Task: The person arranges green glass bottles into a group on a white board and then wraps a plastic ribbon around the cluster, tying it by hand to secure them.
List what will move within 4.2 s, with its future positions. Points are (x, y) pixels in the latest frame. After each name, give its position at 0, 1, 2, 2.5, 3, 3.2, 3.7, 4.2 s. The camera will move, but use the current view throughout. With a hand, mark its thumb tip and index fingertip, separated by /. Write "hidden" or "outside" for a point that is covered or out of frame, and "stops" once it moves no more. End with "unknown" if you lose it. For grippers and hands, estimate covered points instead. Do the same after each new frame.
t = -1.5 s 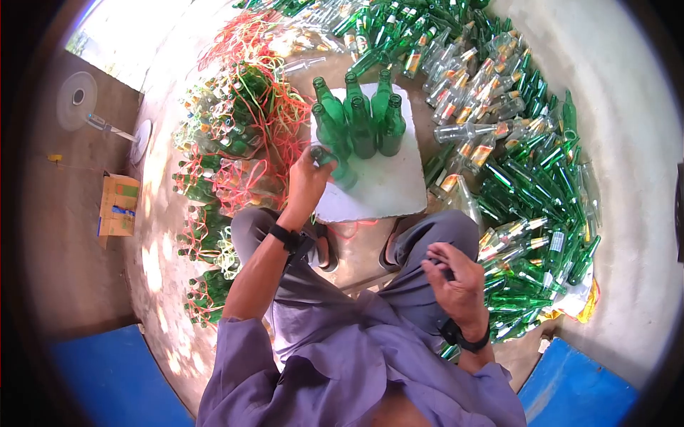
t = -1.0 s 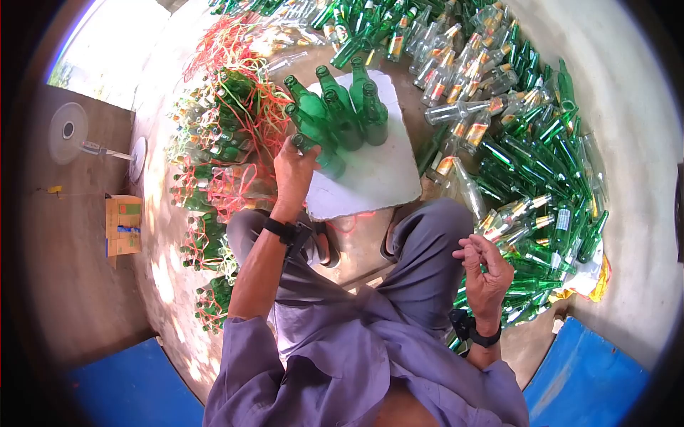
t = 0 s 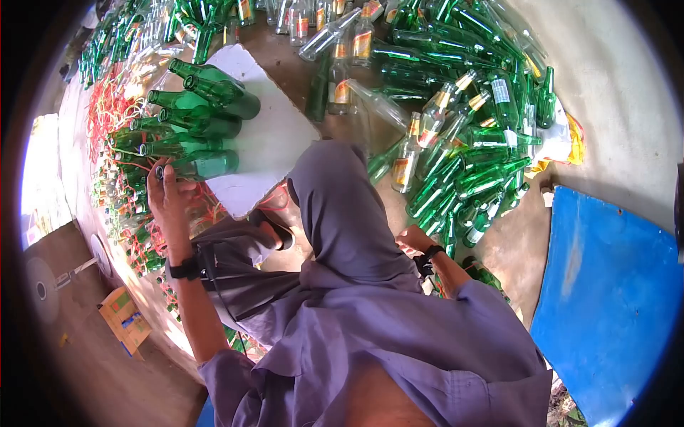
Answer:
left hand: (168, 166)/(166, 160) (161, 252)/(172, 245) (163, 251)/(169, 239) (161, 253)/(169, 248) (162, 268)/(168, 256) (163, 270)/(167, 256) (165, 260)/(168, 248) (163, 262)/(169, 250)
right hand: (396, 236)/(399, 242) (414, 238)/(424, 247) (439, 240)/(448, 241) (431, 250)/(443, 248) (443, 236)/(444, 235) (439, 241)/(440, 239) (433, 244)/(434, 238) (439, 229)/(431, 227)

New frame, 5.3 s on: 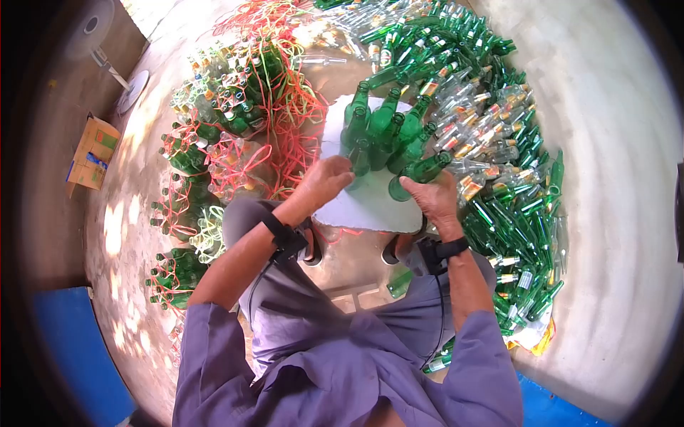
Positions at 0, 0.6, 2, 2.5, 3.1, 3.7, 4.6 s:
green glass bottle: (418, 175) (385, 163) (383, 168) stops
green glass bottle: (431, 188) (431, 188) (431, 188) (431, 188) (431, 188) (431, 188) (438, 176)
left hand: (349, 176)/(347, 168) (339, 171)/(336, 167) (346, 130)/(358, 131) (346, 131)/(356, 133) (300, 105)/(320, 107) (294, 97)/(331, 100) (311, 97)/(345, 108)
right hand: (404, 181)/(415, 169) (371, 171)/(384, 164) (368, 183)/(382, 168) (372, 181)/(381, 163) (440, 189)/(437, 188) (430, 188)/(432, 192) (418, 184)/(421, 192)

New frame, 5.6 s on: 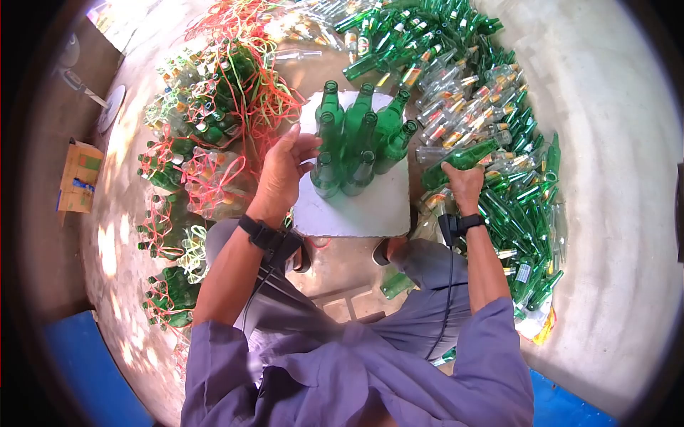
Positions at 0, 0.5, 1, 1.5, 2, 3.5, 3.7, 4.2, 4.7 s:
green glass bottle: (457, 163) (402, 183) (393, 177) stops
left hand: (293, 126)/(311, 138) (297, 141)/(309, 151) (302, 145)/(309, 152) (296, 145)/(307, 150) (311, 143)/(327, 142) (314, 132)/(330, 128) (307, 126)/(322, 125) (312, 126)/(332, 126) (306, 132)/(319, 131)
right hand: (446, 165)/(453, 169) (387, 193)/(413, 179) (375, 192)/(401, 173) (375, 199)/(384, 184) (374, 198)/(387, 168) (409, 148)/(391, 143) (417, 136)/(397, 134) (398, 143)/(391, 133) (419, 136)/(396, 133)

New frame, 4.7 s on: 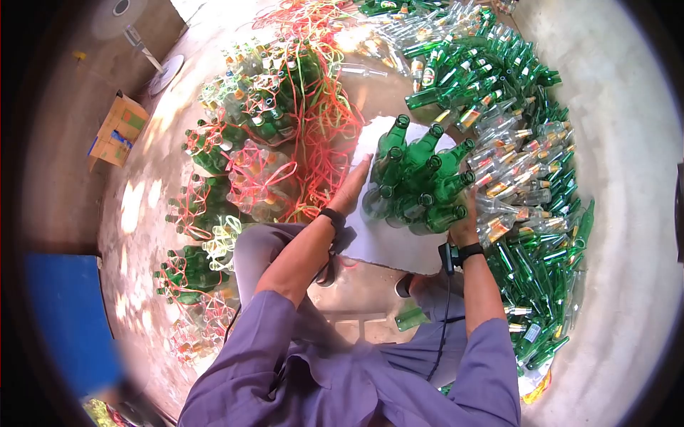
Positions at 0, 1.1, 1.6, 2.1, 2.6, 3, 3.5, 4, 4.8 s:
light green plastic ribbon: hidden hidden (307, 212) (313, 220) (312, 225) (305, 215) (247, 99) (205, 46) (436, 284)
left hand: (366, 156)/(377, 157) (286, 252)/(291, 253) (310, 235)/(307, 227) (311, 247)/(309, 243) (313, 258)/(309, 257) (295, 214)/(298, 212) (205, 88)/(214, 76) unknown
right hand: (472, 186)/(451, 178) (519, 187)/(495, 183) (518, 182)/(490, 175) (521, 186)/(494, 177) (514, 182)/(490, 175) (510, 181)/(491, 174) (513, 182)/(503, 173) (478, 186)/(469, 170) (327, 293)/(325, 263)

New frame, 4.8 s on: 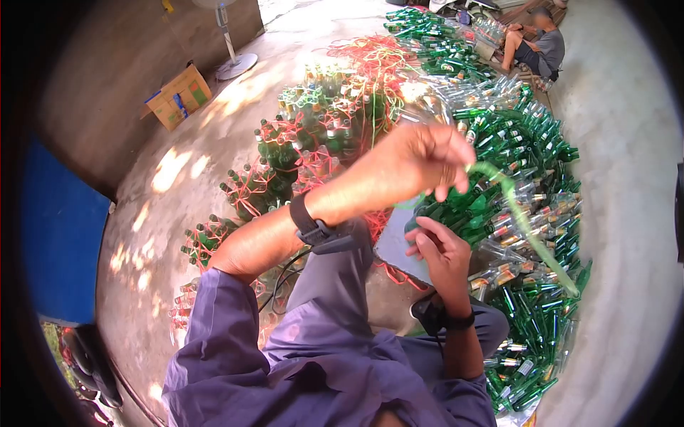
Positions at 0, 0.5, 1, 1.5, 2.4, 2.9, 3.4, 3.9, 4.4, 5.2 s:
light green plastic ribbon: (508, 192) (454, 250) (448, 254) (463, 240) (458, 210) (426, 255) (396, 261) (408, 230) (403, 233) (396, 233)
red plastic ribbon: hidden hidden hidden hidden hidden hidden hidden (378, 187) (381, 163) (398, 91)
left hand: (462, 178)/(472, 167) (439, 247)/(448, 245) (428, 247)/(434, 243) (403, 212)/(400, 214) (403, 155)/(401, 162) (417, 233)/(415, 239) (407, 223)/(405, 226) (370, 201)/(372, 200) (388, 159)/(391, 160) (397, 78)/(398, 84)
right hand: (420, 236)/(419, 219) (446, 256)/(477, 229) (469, 270)/(459, 272) (517, 279)/(517, 277) (523, 257)/(520, 259) (456, 261)/(449, 263) (404, 292)/(402, 302) (409, 298)/(407, 303) (400, 276)/(397, 283) (393, 274)/(397, 283)

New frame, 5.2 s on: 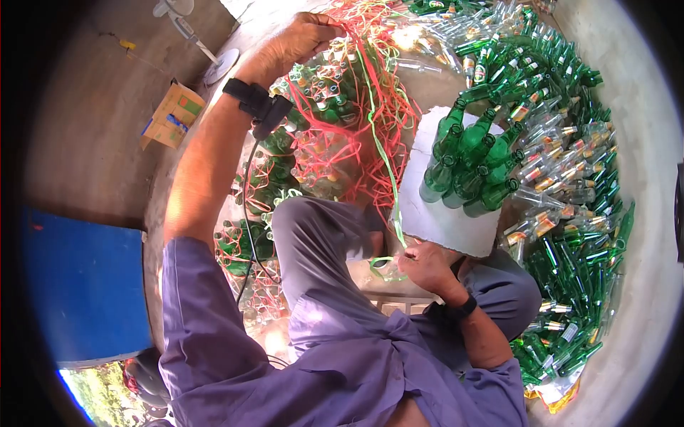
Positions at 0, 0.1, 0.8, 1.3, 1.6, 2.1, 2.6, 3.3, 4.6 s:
light green plastic ribbon: (395, 208) (391, 208) (377, 217) (404, 212) (391, 204) (391, 201) (384, 207) (367, 198) (309, 164)
red plastic ribbon: (353, 43) (357, 45) (336, 38) (385, 175) (404, 229) (389, 224) (388, 241) (391, 238) (357, 187)
left hand: (339, 30)/(346, 36) (341, 33)/(342, 34) (314, 28)/(319, 32) (376, 170)/(379, 180) (392, 239)/(396, 246) (383, 223)/(380, 226) (389, 232)/(388, 231) (380, 216)/(387, 225) (296, 144)/(318, 154)
right hand: (398, 258)/(406, 265) (396, 260)/(405, 266) (386, 282)/(389, 289) (400, 236)/(395, 247) (393, 237)/(385, 239) (388, 234)/(380, 230) (394, 228)/(384, 236) (383, 228)/(377, 230) (360, 179)/(359, 178)

